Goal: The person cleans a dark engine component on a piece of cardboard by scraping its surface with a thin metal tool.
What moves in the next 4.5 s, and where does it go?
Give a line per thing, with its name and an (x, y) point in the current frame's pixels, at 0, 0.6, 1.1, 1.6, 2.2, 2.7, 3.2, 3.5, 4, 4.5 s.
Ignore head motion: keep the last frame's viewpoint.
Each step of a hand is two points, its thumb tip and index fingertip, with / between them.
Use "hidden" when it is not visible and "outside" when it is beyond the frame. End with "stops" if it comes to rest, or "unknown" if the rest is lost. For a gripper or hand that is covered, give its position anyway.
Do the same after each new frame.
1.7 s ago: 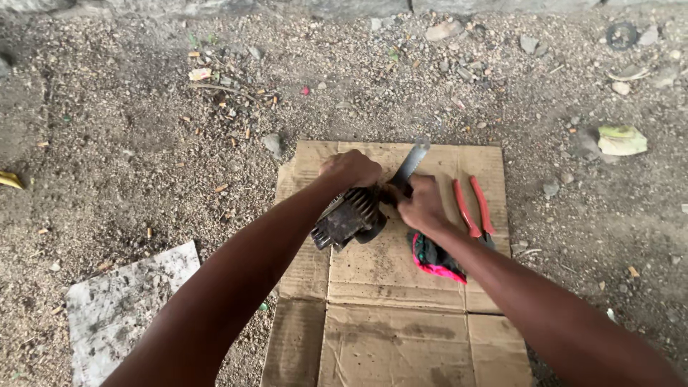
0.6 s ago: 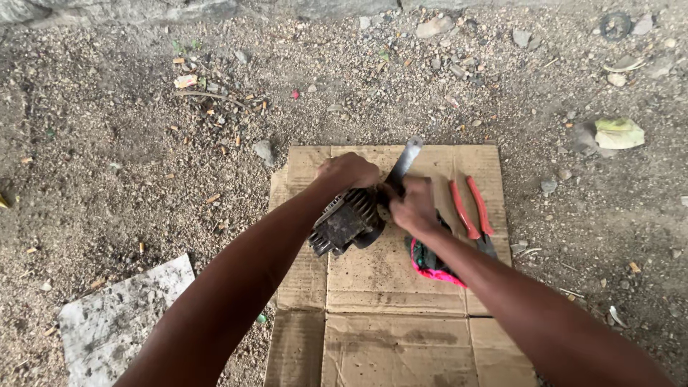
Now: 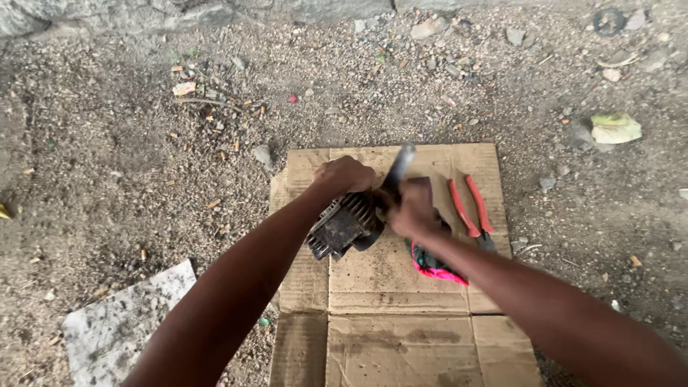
thin flat metal blade: (398, 170) (417, 157) (406, 165) (405, 166) (420, 153) (414, 145) (396, 162) (398, 153) (413, 141) (391, 159)
left hand: (368, 174)/(350, 177) (367, 172)/(348, 169) (368, 173)/(350, 172) (367, 173)/(354, 182) (367, 174)/(352, 180) (366, 179)/(354, 191) stops
right hand: (390, 171)/(389, 174) (394, 173)/(389, 175) (386, 182)/(386, 185) (395, 172)/(393, 177) (402, 181)/(396, 182) (395, 165)/(394, 173) (381, 180)/(383, 182) (384, 172)/(395, 189) (396, 166)/(393, 178) (381, 180)/(383, 184)

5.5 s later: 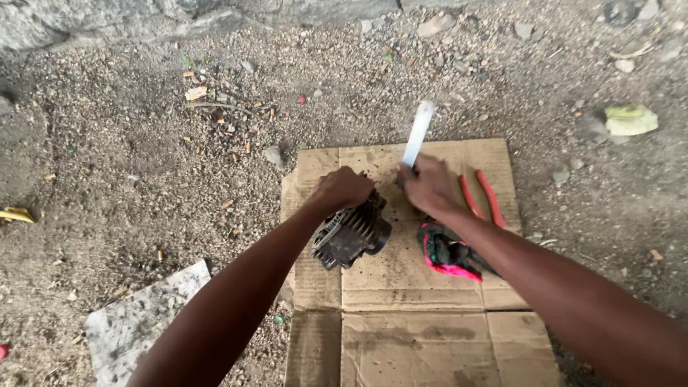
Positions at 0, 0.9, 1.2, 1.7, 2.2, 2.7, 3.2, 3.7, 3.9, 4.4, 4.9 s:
dark finned engine cylinder: (351, 231) (347, 231) (348, 231) (346, 228) (341, 206) (341, 210) stops
thin flat metal blade: (415, 139) (397, 130) (390, 143) (413, 119) (392, 147) (367, 153) (373, 147) (359, 195) (371, 143) (380, 135) (376, 159)
left hand: (369, 182)/(354, 193) (364, 185)/(353, 199) (365, 185)/(351, 199) (358, 187)/(344, 204) (348, 178)/(347, 171) (346, 175)/(348, 183) (353, 182)/(354, 184) (348, 186)/(349, 184) (353, 186)/(354, 183) stops
right hand: (400, 167)/(401, 170) (386, 161)/(389, 171) (384, 168)/(382, 177) (398, 147)/(397, 151) (378, 190)/(380, 187) (370, 196)/(368, 182) (360, 172)/(365, 178) (357, 215)/(368, 213) (359, 170)/(373, 177) (366, 164)/(375, 168) (365, 179)/(369, 185)

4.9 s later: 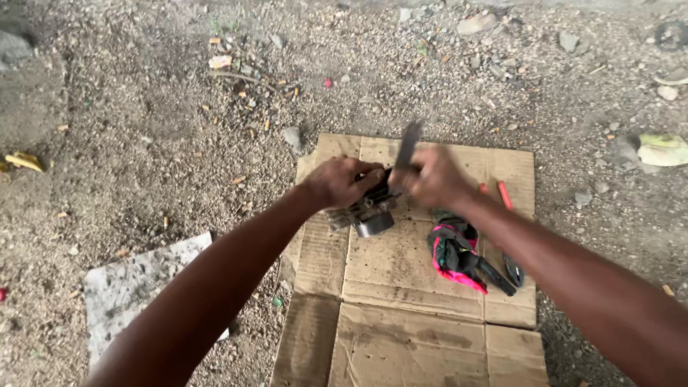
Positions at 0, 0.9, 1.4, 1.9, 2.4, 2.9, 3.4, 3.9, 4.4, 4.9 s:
thin flat metal blade: (405, 153) (414, 134) (405, 161) (402, 162) (433, 123) (443, 130) (429, 143) (414, 154) (404, 164) (421, 129)
right hand: (391, 172)/(393, 179) (401, 153)/(401, 162) (402, 181)/(394, 185) (409, 163)/(412, 166) (413, 149)/(414, 152) (422, 157)/(417, 158) (414, 167)/(407, 171) (401, 179)/(403, 177) (385, 188)/(391, 184) (408, 152)/(401, 155)

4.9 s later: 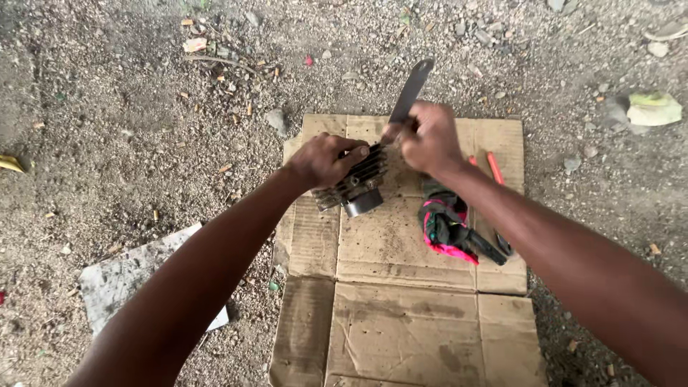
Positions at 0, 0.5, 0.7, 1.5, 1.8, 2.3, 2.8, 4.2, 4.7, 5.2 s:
thin flat metal blade: (406, 99) (383, 121) (374, 135) (356, 139) (359, 148) (379, 102) (408, 118) (374, 175) (371, 154) (375, 159)
left hand: (366, 151)/(364, 149) (366, 150)/(365, 148) (362, 149)/(361, 148) (353, 154)/(362, 149) (362, 153)/(363, 153) (365, 147)/(365, 148) (366, 151)/(358, 149) (357, 155)/(338, 157) (363, 156)/(344, 160) (361, 159)/(344, 159)
right hand: (394, 124)/(388, 128) (374, 147)/(380, 150) (369, 155)/(375, 154) (357, 160)/(383, 167) (356, 170)/(366, 163) (370, 127)/(375, 133) (396, 134)/(385, 131) (353, 118)/(370, 135) (364, 90)/(382, 109) (372, 91)/(381, 116)

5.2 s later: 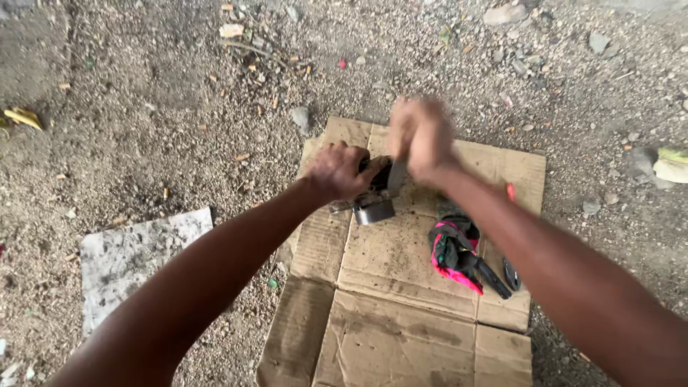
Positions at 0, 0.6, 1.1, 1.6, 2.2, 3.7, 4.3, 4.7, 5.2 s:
dark finned engine cylinder: (368, 193) (368, 190) (365, 190) (366, 197) (370, 196) (367, 199) (369, 202) stops
thin flat metal blade: (397, 174) (392, 159) (383, 171) hidden hidden hidden hidden hidden hidden
right hand: (404, 106)/(410, 132) (392, 91)/(396, 132) (371, 94)/(372, 128) (351, 132)/(363, 156) (356, 129)/(366, 149) (358, 145)/(369, 165) (357, 149)/(369, 168) (355, 153)/(369, 174) (350, 154)/(364, 172)

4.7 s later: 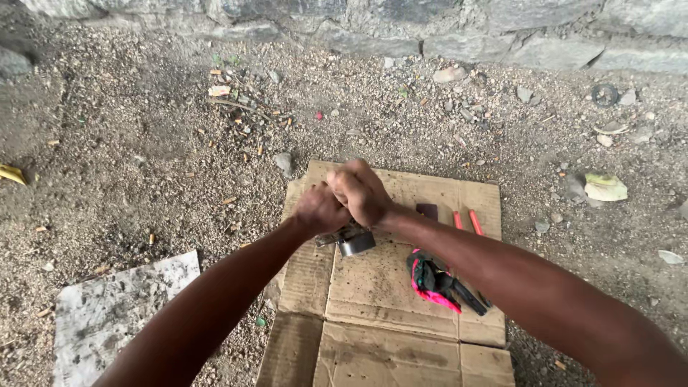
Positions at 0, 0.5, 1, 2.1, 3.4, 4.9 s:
right hand: (339, 181)/(353, 198) (335, 183)/(348, 198) (337, 176)/(349, 200) (367, 156)/(378, 180) (347, 196)/(362, 213) (370, 171)/(369, 195)

